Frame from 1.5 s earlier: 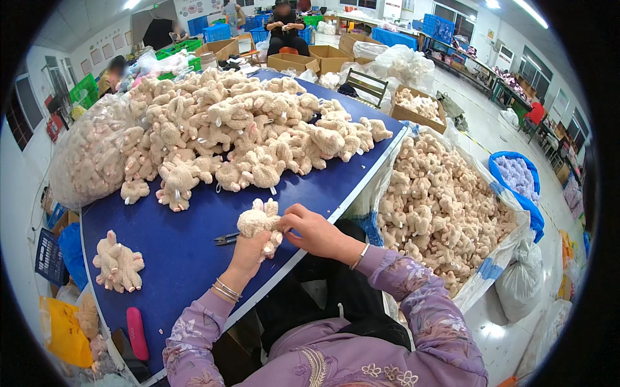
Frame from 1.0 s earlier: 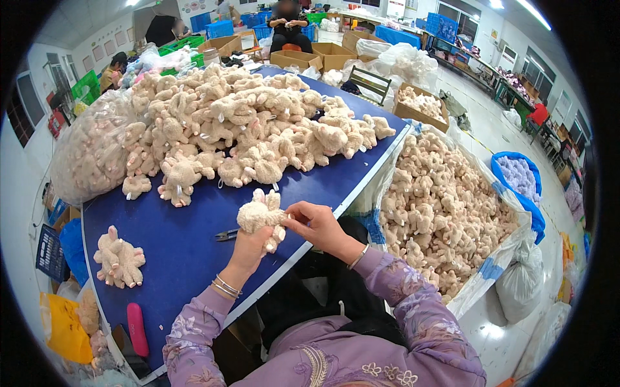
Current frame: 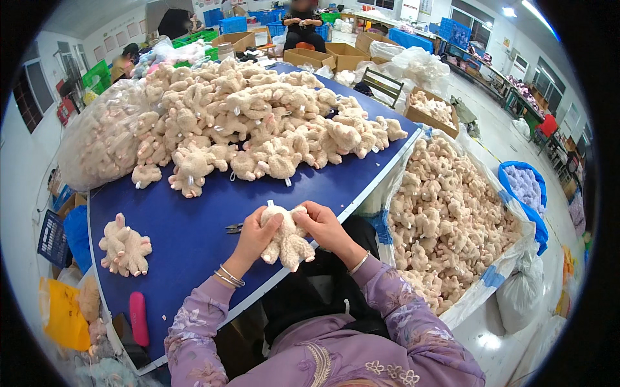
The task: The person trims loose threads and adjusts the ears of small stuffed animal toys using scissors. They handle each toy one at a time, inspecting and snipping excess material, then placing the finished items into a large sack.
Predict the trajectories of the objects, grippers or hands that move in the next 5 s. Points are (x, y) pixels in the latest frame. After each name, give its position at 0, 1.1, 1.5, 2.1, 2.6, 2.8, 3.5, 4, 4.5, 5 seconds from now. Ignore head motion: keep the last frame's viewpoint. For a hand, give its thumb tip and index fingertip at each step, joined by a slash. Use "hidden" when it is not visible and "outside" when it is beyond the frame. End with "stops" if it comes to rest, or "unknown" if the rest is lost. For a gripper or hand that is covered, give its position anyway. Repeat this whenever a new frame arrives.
cream plush bunny: (287, 235) (489, 186) hidden hidden hidden hidden hidden hidden hidden hidden
cream plush bunny: (278, 160) (278, 160) (273, 158) (264, 186) (260, 183) (259, 182) (268, 174) (267, 176) (260, 174) (262, 174)
left hand: (279, 215)/(280, 218) (265, 206)/(266, 222) (267, 197)/(262, 186) (260, 186)/(262, 183) (252, 176)/(259, 176) (252, 177)/(260, 178) (261, 180)/(262, 180) (269, 181)/(284, 189) (265, 180)/(270, 173) (259, 178)/(271, 175)
right hand: (294, 216)/(293, 218) (311, 182)/(314, 176) (283, 168)/(287, 171) (305, 156)/(304, 170) (286, 193)/(294, 188) (284, 192)/(292, 188) (297, 185)/(300, 179) (291, 194)/(293, 183) (284, 205)/(290, 204) (285, 195)/(293, 192)

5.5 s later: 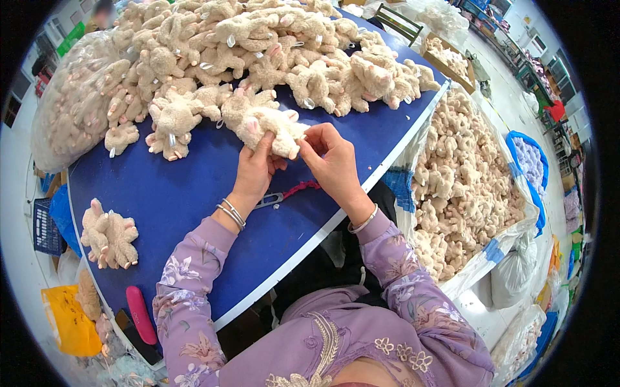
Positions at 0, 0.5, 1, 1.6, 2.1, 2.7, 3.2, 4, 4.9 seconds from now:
cream plush bunny: (272, 131) (274, 129) (270, 132) (291, 136) (299, 140) (303, 146) (312, 145) (325, 142) (91, 172)
left hand: (268, 131)/(280, 127) (270, 132)/(282, 127) (269, 130)/(275, 127) (287, 152)/(290, 135) (287, 145)/(295, 144) (287, 149)/(291, 140) (287, 147)/(296, 133) (315, 160)/(304, 131) (77, 176)/(75, 151)
right hand: (301, 145)/(309, 137) (303, 142)/(311, 134) (303, 151)/(310, 145) (308, 144)/(306, 131) (308, 143)/(306, 133) (319, 138)/(317, 146) (332, 133)/(322, 132) (344, 128)/(328, 123) (353, 128)/(348, 128)

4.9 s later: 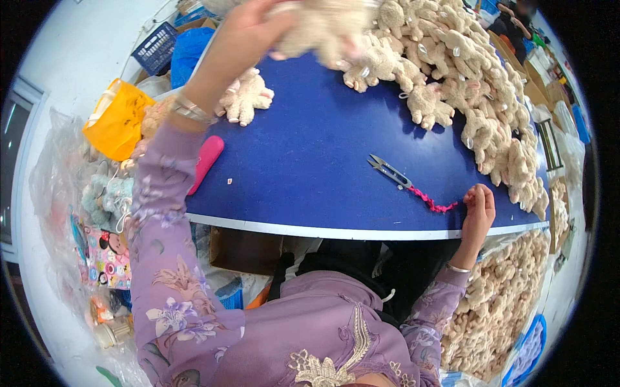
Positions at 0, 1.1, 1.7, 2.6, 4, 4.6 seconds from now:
cream plush bunny: (325, 27) (196, 103) stops
cream plush bunny: (373, 56) (373, 56) (418, 92) (402, 93) (445, 153) (423, 151)
cream plush bunny: (358, 75) (358, 75) (394, 120) (392, 125) (433, 120) (430, 119)
left hand: (298, 18)/(305, 4) (276, 68)/(274, 50) (384, 83)/(376, 79) (378, 116)/(376, 90) (410, 148)/(418, 114) (416, 154)/(422, 147)
right hand: (479, 187)/(476, 184) (464, 186)/(460, 187) (463, 190)/(460, 191) (457, 186)/(453, 189) (453, 163)/(456, 162) (429, 175)/(431, 175)

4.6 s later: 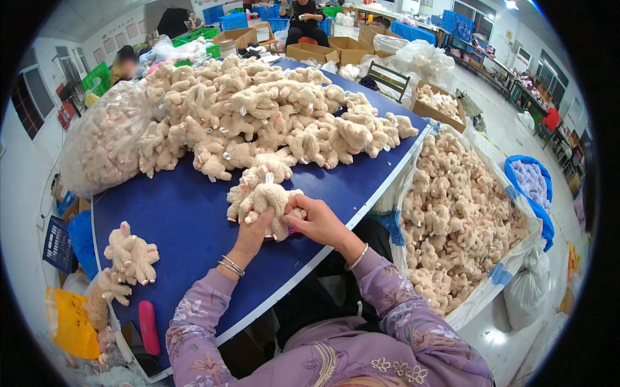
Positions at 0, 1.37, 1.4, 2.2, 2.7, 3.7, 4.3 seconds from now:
cream plush bunny: (268, 205) (271, 202) (271, 202) (268, 205) (265, 202) (286, 214) (286, 201)
left hand: (270, 209)/(273, 200) (267, 202)/(270, 196) (266, 202)/(268, 195) (258, 202)/(262, 191) (252, 195)/(258, 188) (259, 194)/(258, 207) (250, 186)/(255, 198)
right hand: (288, 215)/(290, 212) (293, 209)/(297, 211) (292, 211)/(296, 213) (300, 207)/(302, 210) (300, 207)/(301, 205) (308, 200)/(305, 206) (321, 186)/(316, 190)

